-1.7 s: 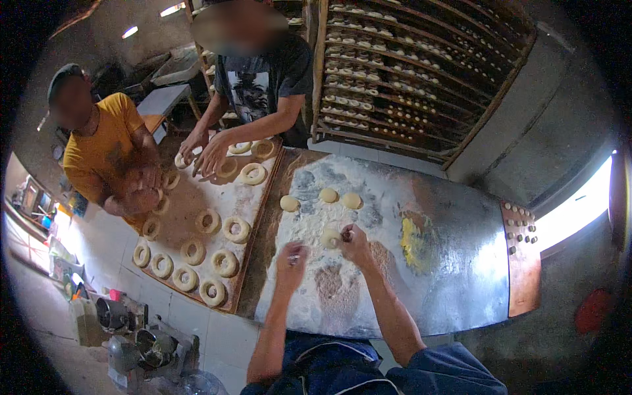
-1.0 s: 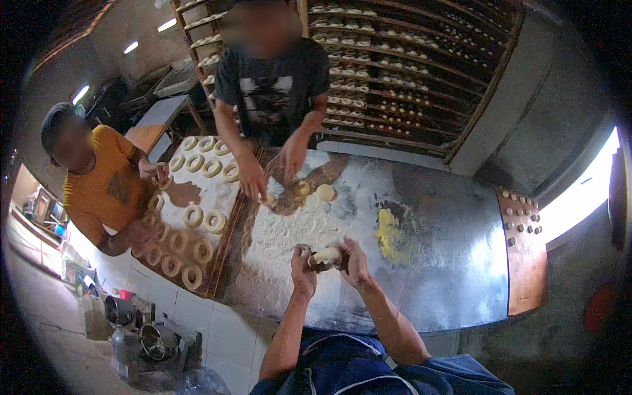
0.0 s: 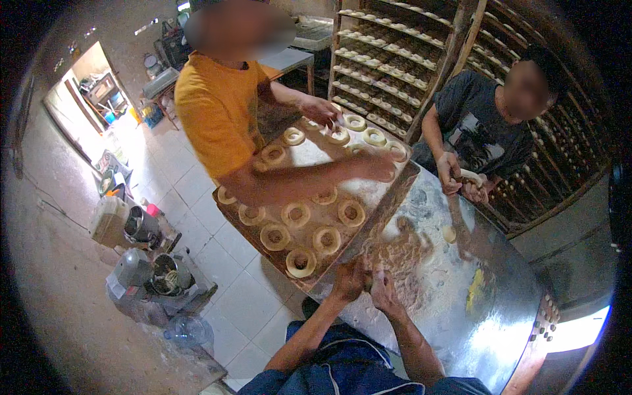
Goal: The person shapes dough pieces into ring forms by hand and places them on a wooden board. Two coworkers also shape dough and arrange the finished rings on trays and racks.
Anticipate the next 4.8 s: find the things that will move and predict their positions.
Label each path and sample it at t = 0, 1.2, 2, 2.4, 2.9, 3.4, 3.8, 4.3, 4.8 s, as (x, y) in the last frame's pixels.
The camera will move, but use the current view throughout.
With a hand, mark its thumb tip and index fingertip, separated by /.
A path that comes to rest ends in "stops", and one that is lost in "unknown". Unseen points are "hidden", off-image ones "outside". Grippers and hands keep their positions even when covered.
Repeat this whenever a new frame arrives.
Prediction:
dough piece: (367, 280) (275, 159) hidden hidden hidden hidden hidden hidden hidden
dough piece: (449, 234) (449, 234) (435, 249) (449, 285) (441, 293) (428, 288) (391, 244) (373, 192) (344, 169)
left hand: (361, 261)/(364, 268) (288, 175)/(285, 171) (414, 267)/(411, 262) (445, 286)/(443, 280) (435, 290)/(434, 282) (423, 271)/(417, 279) (378, 223)/(384, 235) (354, 173)/(358, 187) (361, 188)/(355, 182)
right hand: (371, 266)/(363, 276) (343, 216)/(356, 204) (433, 253)/(442, 248) (444, 290)/(455, 277) (451, 280)/(438, 280) (434, 281)/(436, 268) (406, 237)/(398, 236) (377, 198)/(377, 196) (375, 271)/(387, 255)

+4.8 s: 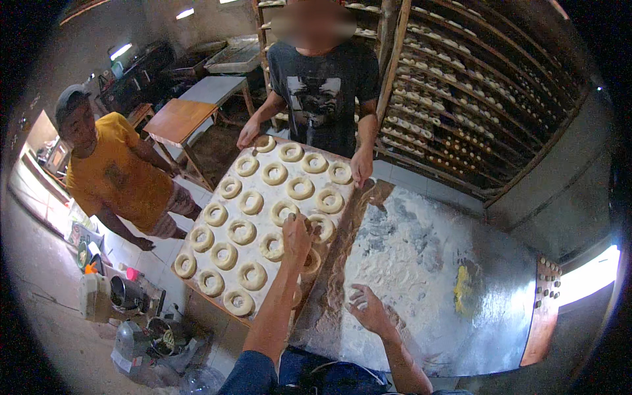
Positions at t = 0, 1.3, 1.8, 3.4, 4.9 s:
dough piece: hidden (315, 309) (391, 317) (369, 343) (270, 329)
dough piece: hidden (302, 336) (355, 326) (355, 326) (405, 316)
left hand: (311, 225)/(303, 221) (307, 337)/(297, 325) (391, 321)/(388, 310) (367, 331)/(360, 335) (388, 327)/(378, 319)
right hand: (347, 306)/(355, 287) (317, 315)/(318, 302) (395, 319)/(405, 313) (373, 341)/(370, 334) (407, 316)/(415, 310)

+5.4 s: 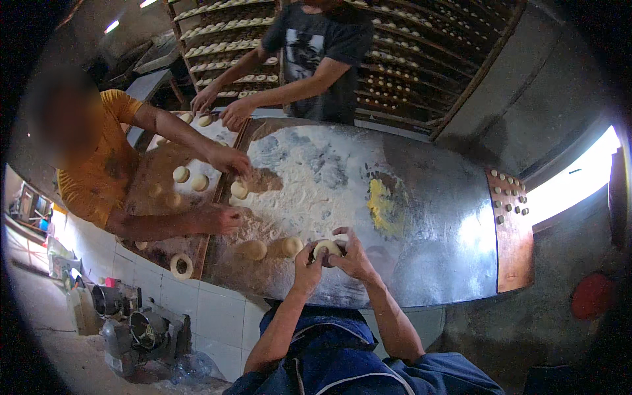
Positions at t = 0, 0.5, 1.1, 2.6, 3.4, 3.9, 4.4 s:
dough piece: (327, 251) (337, 256) (290, 260) (188, 240) stops
dough piece: (288, 247) (288, 247) (288, 247) (250, 214) (336, 237) (349, 250) (328, 252)
dough piece: hidden hidden hidden (218, 226) (284, 235) stops
left hand: (325, 249)/(326, 243) (322, 245)/(323, 241) (282, 244)/(283, 255) (227, 229)/(216, 220) (325, 235)/(330, 227) (344, 238)/(342, 242) (324, 239)/(320, 247)
right hand: (331, 257)/(335, 237) (351, 236)/(338, 255) (288, 245)/(289, 256) (246, 219)/(252, 210) (335, 251)/(331, 227) (351, 242)/(349, 238) (331, 252)/(328, 238)

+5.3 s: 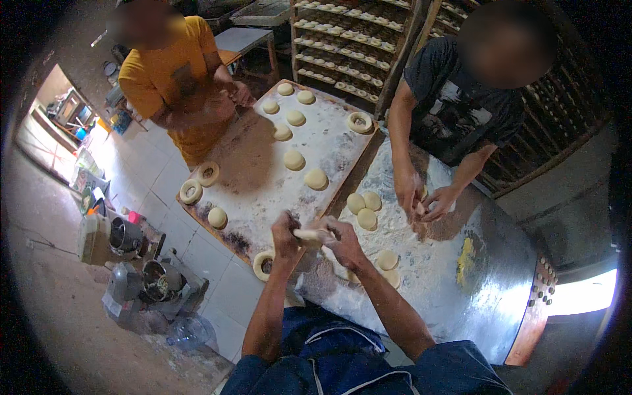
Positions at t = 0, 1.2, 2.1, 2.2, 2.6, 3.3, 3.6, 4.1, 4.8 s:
dough piece: (309, 235) (302, 211) stops
dough piece: (390, 279) (430, 288) (437, 296) (430, 296) (409, 293) (306, 295) (273, 295) (241, 241) (244, 242)
left hand: (283, 214)/(292, 226) (417, 285)/(416, 271) (426, 277)/(422, 286) (409, 272)/(413, 281) (408, 277)/(399, 283) (295, 275)/(296, 281) (263, 279)/(267, 286) (223, 231)/(228, 234) (230, 217)/(220, 213)
right hand: (315, 236)/(317, 227) (419, 301)/(423, 276) (442, 291)/(430, 288) (442, 282)/(419, 287) (414, 279)/(399, 288) (303, 287)/(306, 291) (274, 282)/(277, 291) (255, 237)/(262, 216) (319, 182)/(327, 172)

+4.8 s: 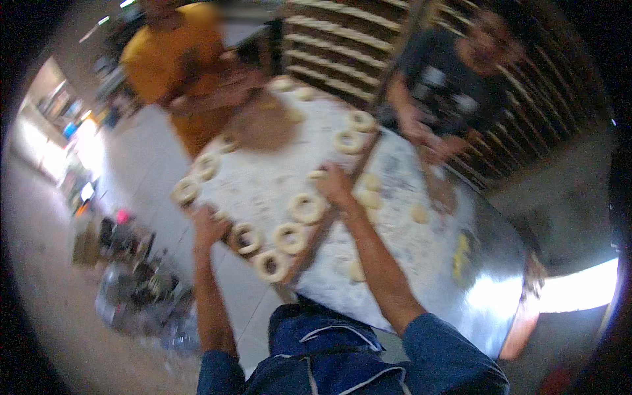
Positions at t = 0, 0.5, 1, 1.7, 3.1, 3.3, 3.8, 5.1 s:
dough piece: (219, 217) (383, 251) (386, 243) stops
dough piece: (318, 177) (410, 260) (432, 276) (419, 287) (302, 275) (278, 251) (267, 207) (268, 206)
left hand: (224, 220)/(213, 216) (391, 248)/(386, 234) (426, 274)/(426, 263) (416, 269)/(413, 274) (301, 261)/(298, 267) (266, 230)/(268, 238) (262, 200)/(253, 197) (278, 219)/(257, 196)
right hand: (313, 181)/(320, 171) (414, 257)/(421, 254) (427, 284)/(429, 266) (430, 271)/(411, 284) (305, 274)/(306, 275) (283, 247)/(284, 249) (308, 198)/(312, 179) (297, 229)/(306, 204)

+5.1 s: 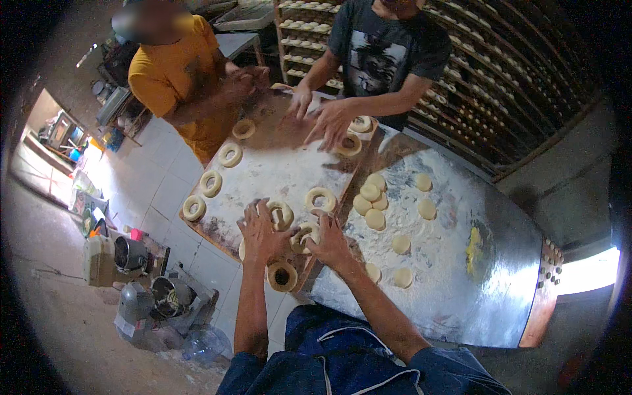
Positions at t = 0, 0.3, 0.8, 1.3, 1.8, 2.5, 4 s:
dough piece: (371, 273) (370, 274) (369, 277) (381, 295) (384, 295) (375, 293) (445, 300)
left hand: (288, 227)/(266, 205) (288, 228)/(272, 206) (258, 240)/(255, 227) (260, 241)/(252, 228) (273, 269)/(269, 253) (250, 254)/(234, 246) (441, 308)/(441, 286)
right hand: (308, 236)/(316, 210) (350, 252)/(356, 235) (369, 284)/(376, 275) (380, 293)/(387, 287) (382, 295)/(389, 288) (376, 293)/(382, 287) (454, 284)/(442, 279)

